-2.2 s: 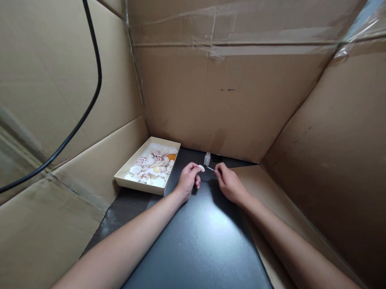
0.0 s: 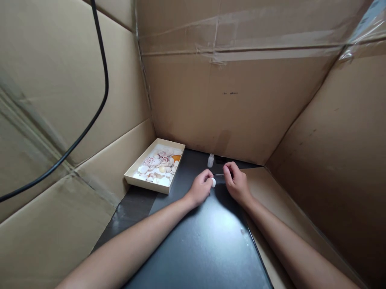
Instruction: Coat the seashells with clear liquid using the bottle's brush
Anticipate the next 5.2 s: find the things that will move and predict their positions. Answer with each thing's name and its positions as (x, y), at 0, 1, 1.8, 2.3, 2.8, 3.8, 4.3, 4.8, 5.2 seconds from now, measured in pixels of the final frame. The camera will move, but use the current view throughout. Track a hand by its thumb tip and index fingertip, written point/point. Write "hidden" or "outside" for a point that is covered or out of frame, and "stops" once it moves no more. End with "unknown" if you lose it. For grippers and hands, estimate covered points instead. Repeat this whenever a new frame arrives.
bottle cap brush: (221, 174) (217, 175) (216, 177) (216, 175) (216, 175) (227, 164) (221, 151) stops
left hand: (214, 180)/(213, 181) (174, 171)/(176, 170) (171, 166)/(171, 169) (178, 173)/(177, 172) (169, 159)/(167, 162) (202, 156)/(204, 159) (207, 160)/(206, 155) (212, 164)/(212, 161) (218, 164)/(216, 161)
right hand: (225, 168)/(223, 171) (221, 170)/(220, 177) (221, 171)/(220, 178) (221, 171)/(220, 177) (221, 171)/(220, 177) (231, 164)/(229, 165) (222, 145)/(221, 150) (217, 145)/(217, 151) (220, 144)/(218, 150)

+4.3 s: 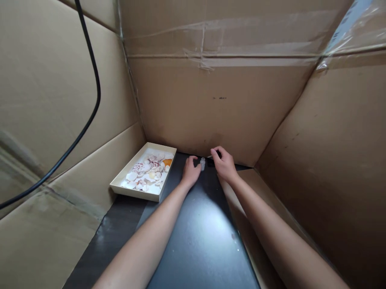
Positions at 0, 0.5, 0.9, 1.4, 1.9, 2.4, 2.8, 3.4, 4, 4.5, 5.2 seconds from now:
left hand: (198, 164)/(197, 159) (203, 167)/(203, 164) (209, 168)/(207, 165) (209, 169)/(207, 169) (207, 167)/(205, 168) (207, 165)/(205, 165) (207, 165)/(205, 164) (208, 166)/(207, 165) (208, 165)/(206, 164) (208, 165)/(205, 165) (206, 165)/(202, 163)
right hand: (212, 149)/(211, 155) (207, 150)/(207, 155) (210, 149)/(208, 154) (211, 150)/(210, 153) (209, 153)/(206, 149) (208, 153)/(212, 153) (210, 152)/(210, 151) (212, 152)/(207, 149) (207, 154)/(211, 154) stops

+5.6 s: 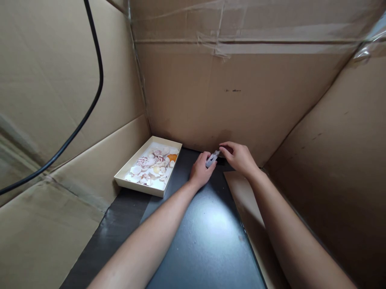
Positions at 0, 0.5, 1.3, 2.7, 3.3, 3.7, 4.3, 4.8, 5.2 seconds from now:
bottle cap brush: (220, 151) (220, 153) (219, 152) (220, 153) (220, 152) (224, 146) (222, 149) (223, 151) (222, 175)
left hand: (214, 162)/(212, 159) (216, 163)/(213, 160) (215, 162)/(213, 159) (214, 162)/(213, 159) (215, 162)/(213, 159) (212, 162)/(210, 159) (208, 163)/(207, 161) (203, 170)/(205, 164) (207, 179)/(207, 174)
right hand: (221, 148)/(218, 146) (220, 150)/(216, 146) (219, 149)/(220, 148) (220, 148)/(220, 153) (220, 150)/(219, 154) (228, 143)/(227, 142) (226, 146)/(225, 146) (227, 148)/(225, 149) (225, 173)/(225, 172)

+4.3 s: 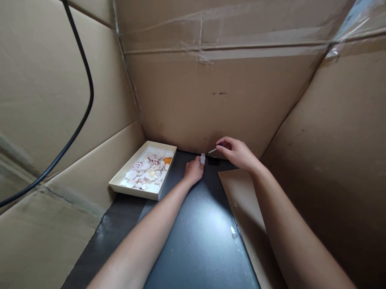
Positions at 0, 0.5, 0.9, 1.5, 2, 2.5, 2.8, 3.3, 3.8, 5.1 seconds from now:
bottle cap brush: (213, 150) (215, 152) (215, 175) (211, 177) stops
left hand: (203, 164)/(202, 163) (198, 172)/(199, 166) (202, 180)/(201, 175) (202, 183)/(201, 177) (202, 182)/(201, 177) (201, 182)/(201, 178) (201, 183)/(201, 178) (202, 183)/(201, 178) (201, 183)/(201, 178) (204, 182)/(204, 178)
right hand: (217, 147)/(216, 147) (217, 149)/(216, 149) (218, 173)/(218, 173) (213, 176)/(213, 174) (214, 177)/(214, 175) (214, 178)/(213, 176) (212, 180)/(214, 175) (212, 181)/(213, 177) (210, 182)/(212, 179) (211, 179)/(212, 180)

